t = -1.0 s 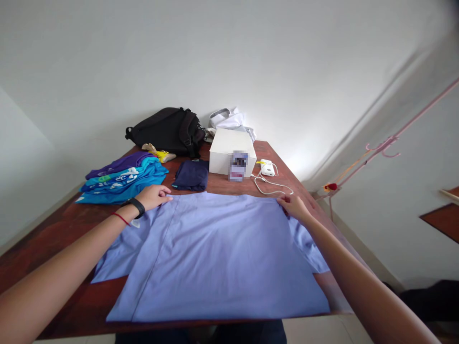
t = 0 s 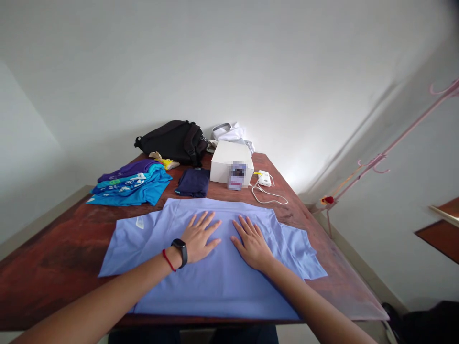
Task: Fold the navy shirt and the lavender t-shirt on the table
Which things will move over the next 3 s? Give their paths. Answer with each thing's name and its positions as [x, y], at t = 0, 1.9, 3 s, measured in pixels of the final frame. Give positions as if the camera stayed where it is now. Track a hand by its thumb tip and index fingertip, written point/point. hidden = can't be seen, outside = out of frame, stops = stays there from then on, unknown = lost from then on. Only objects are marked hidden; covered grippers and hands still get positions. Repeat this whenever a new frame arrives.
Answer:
right hand: [232, 238]/[233, 222] [274, 273]/[273, 252] [278, 251]/[275, 240]

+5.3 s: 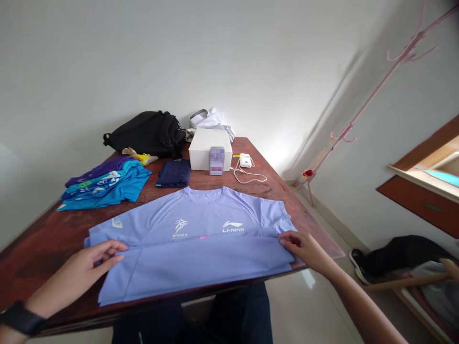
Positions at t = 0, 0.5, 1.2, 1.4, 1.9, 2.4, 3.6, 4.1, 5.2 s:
lavender t-shirt: [199, 244] [198, 245] [192, 240] [192, 241] [188, 242] [188, 241] [194, 243] stops
left hand: [126, 253]/[129, 251] [146, 247]/[149, 237] [272, 212]/[268, 216] [272, 231]/[268, 226] [259, 205]/[253, 194] [248, 203]/[254, 203] [231, 208]/[235, 201] [229, 208]/[234, 203] [237, 214]/[236, 201]
right hand: [280, 243]/[277, 242] [289, 221]/[289, 219] [289, 211]/[285, 209] [277, 204]/[274, 202] [241, 238]/[235, 237] [240, 241]/[236, 242] [243, 202]/[241, 199] [245, 198]/[244, 197] [246, 194]/[249, 195]

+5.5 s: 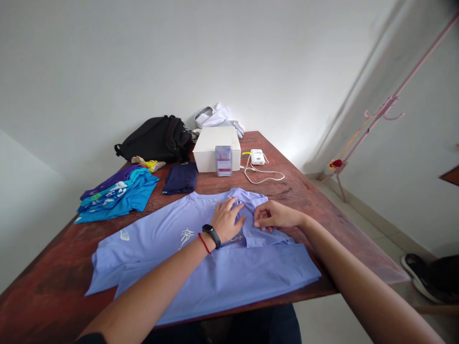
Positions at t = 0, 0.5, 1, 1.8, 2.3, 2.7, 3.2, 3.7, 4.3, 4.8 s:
lavender t-shirt: [201, 253] [199, 254] [198, 250] [199, 256] [199, 257] [199, 255] [201, 261] [202, 259] [203, 259] [206, 262]
left hand: [244, 216]/[245, 206] [245, 216]/[243, 202] [298, 319]/[299, 269] [273, 301]/[278, 279] [245, 270]/[250, 277] [294, 283]/[285, 260] [332, 339]/[324, 330] [276, 248]/[279, 242] [251, 210]/[242, 205] [237, 209]/[231, 210]
right hand: [255, 224]/[258, 224] [257, 225]/[259, 226] [255, 208]/[253, 197] [247, 215]/[243, 196] [249, 207]/[251, 205] [250, 205]/[251, 204] [250, 205]/[251, 203] [247, 206]/[242, 197] [268, 189]/[265, 190] [266, 252]/[271, 248]

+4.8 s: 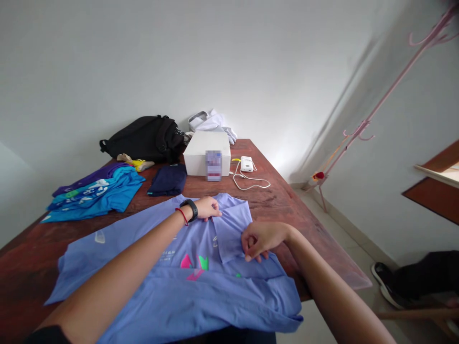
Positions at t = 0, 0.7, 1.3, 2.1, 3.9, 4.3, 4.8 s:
lavender t-shirt: [185, 268] [185, 267] [178, 266] [175, 270] [184, 274] [179, 277] [179, 277]
left hand: [223, 214]/[216, 215] [245, 271]/[252, 242] [200, 306]/[218, 279] [82, 269]/[88, 260] unknown
right hand: [246, 258]/[252, 254] [239, 218]/[234, 210] [232, 235]/[230, 206] [199, 231]/[212, 239] stops

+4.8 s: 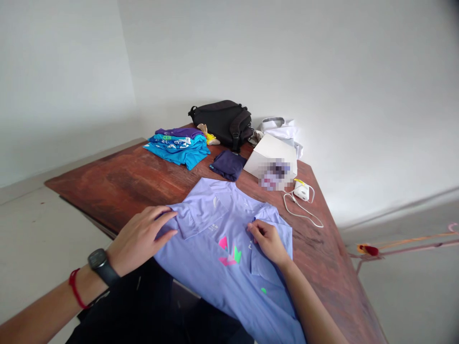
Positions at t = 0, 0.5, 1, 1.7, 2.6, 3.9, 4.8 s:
lavender t-shirt: [224, 248] [222, 249] [223, 251] [221, 254] [225, 252] [244, 279] [243, 263]
right hand: [250, 225]/[250, 234] [227, 217]/[226, 210] [225, 207]/[222, 203] [282, 313]/[283, 309] outside [220, 247]/[223, 245] [310, 257]/[299, 253]

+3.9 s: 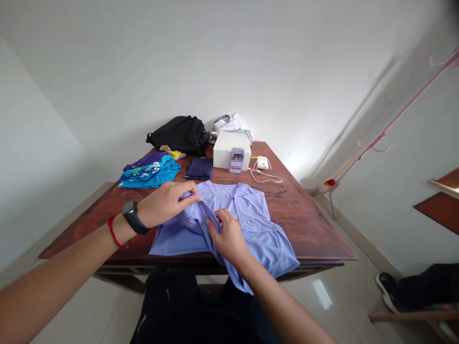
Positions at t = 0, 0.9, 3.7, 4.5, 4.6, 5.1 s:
lavender t-shirt: [226, 229] [225, 223] [220, 223] stops
left hand: [201, 198]/[195, 199] [186, 176]/[179, 179] [177, 180]/[180, 181] [222, 199]/[223, 191] [219, 200]/[217, 190] [194, 198]/[187, 188]
right hand: [209, 223]/[211, 222] [268, 202]/[263, 204] unknown

